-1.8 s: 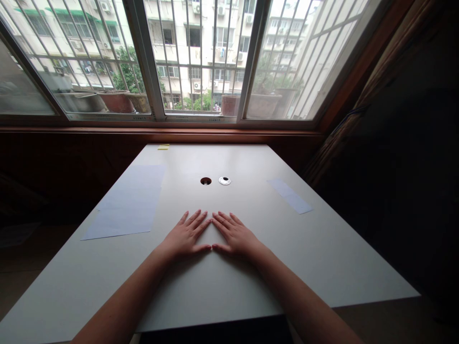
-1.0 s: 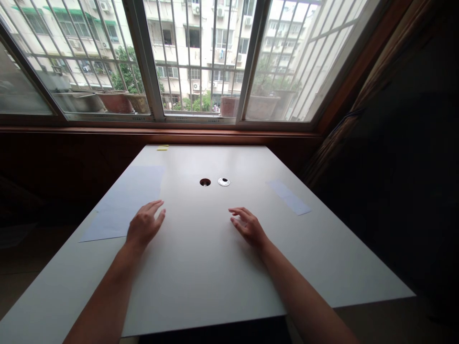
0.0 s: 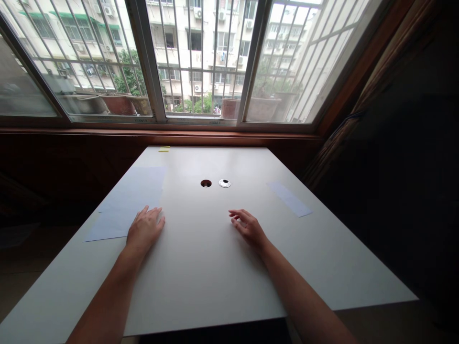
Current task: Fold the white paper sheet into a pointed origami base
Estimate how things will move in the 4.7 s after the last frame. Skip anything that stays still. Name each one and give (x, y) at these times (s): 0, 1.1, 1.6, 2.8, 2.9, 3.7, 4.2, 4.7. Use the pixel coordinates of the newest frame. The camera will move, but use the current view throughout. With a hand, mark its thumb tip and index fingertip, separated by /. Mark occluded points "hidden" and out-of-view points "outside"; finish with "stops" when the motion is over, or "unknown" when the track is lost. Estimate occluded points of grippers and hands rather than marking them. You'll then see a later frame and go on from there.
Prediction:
white square paper sheet: (128, 215) (199, 210) (199, 211) (188, 214) stops
left hand: (162, 218)/(161, 210) (200, 241)/(209, 230) (200, 241)/(209, 229) (217, 234)/(227, 221) unknown
right hand: (235, 220)/(229, 213) (241, 218)/(238, 219) (239, 222)/(235, 222) (232, 225)/(227, 222) stops

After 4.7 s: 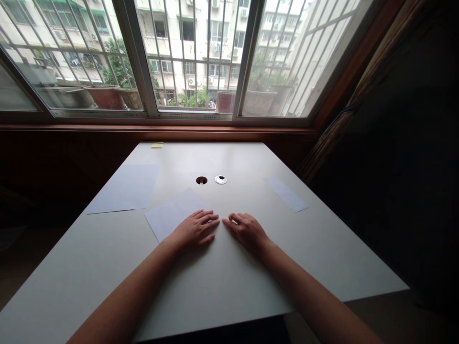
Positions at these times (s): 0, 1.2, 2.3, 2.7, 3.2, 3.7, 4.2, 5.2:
white square paper sheet: (181, 216) (181, 216) (188, 222) (209, 220) (213, 222) (211, 223) (211, 223) (206, 225)
left hand: (214, 237)/(222, 221) (214, 236)/(223, 221) (199, 218)/(201, 220) (180, 216)/(183, 203) (177, 222)/(181, 206) (170, 231)/(177, 217) (171, 236)/(178, 217) (177, 246)/(186, 222)
right hand: (229, 226)/(224, 222) (229, 224)/(224, 221) (230, 228)/(222, 222) (249, 221)/(240, 219) (258, 223)/(249, 217) (255, 229)/(245, 219) (250, 233)/(242, 219) (225, 240)/(229, 205)

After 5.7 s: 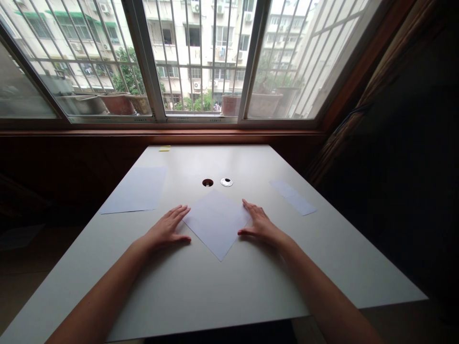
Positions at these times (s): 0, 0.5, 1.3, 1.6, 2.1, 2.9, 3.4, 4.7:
left hand: (188, 239)/(191, 210) (189, 231)/(189, 206) (192, 230)/(194, 208) (195, 238)/(197, 207) (199, 235)/(202, 209) (193, 224)/(201, 221) (190, 218)/(192, 218) (194, 228)/(197, 212)
right hand: (239, 232)/(243, 200) (248, 227)/(251, 199) (245, 225)/(244, 203) (241, 232)/(239, 207) (239, 236)/(237, 209) (245, 223)/(238, 222) (248, 216)/(247, 219) (246, 220)/(244, 222)

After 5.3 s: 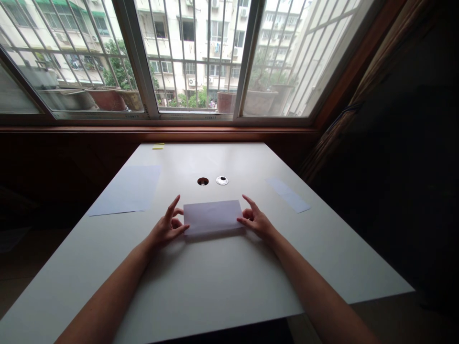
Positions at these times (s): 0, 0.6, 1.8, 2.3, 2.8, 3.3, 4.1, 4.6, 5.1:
white square paper sheet: (213, 218) (216, 218) (220, 197) (205, 207) (206, 222) (214, 220) (217, 220) (218, 224) (218, 225)
left hand: (187, 226)/(178, 197) (194, 228)/(199, 219) (180, 213)/(181, 202) (193, 200)/(199, 198) (201, 201)/(202, 206) (200, 200)/(202, 206) (202, 200)/(203, 203) (199, 198)/(201, 191) (198, 197)/(200, 193)
right hand: (240, 219)/(244, 195) (239, 218)/(236, 214) (241, 212)/(239, 203) (227, 208)/(222, 203) (213, 213)/(215, 200) (218, 208)/(219, 195) (221, 208)/(219, 196) (220, 210)/(216, 199) (219, 211)/(216, 198)

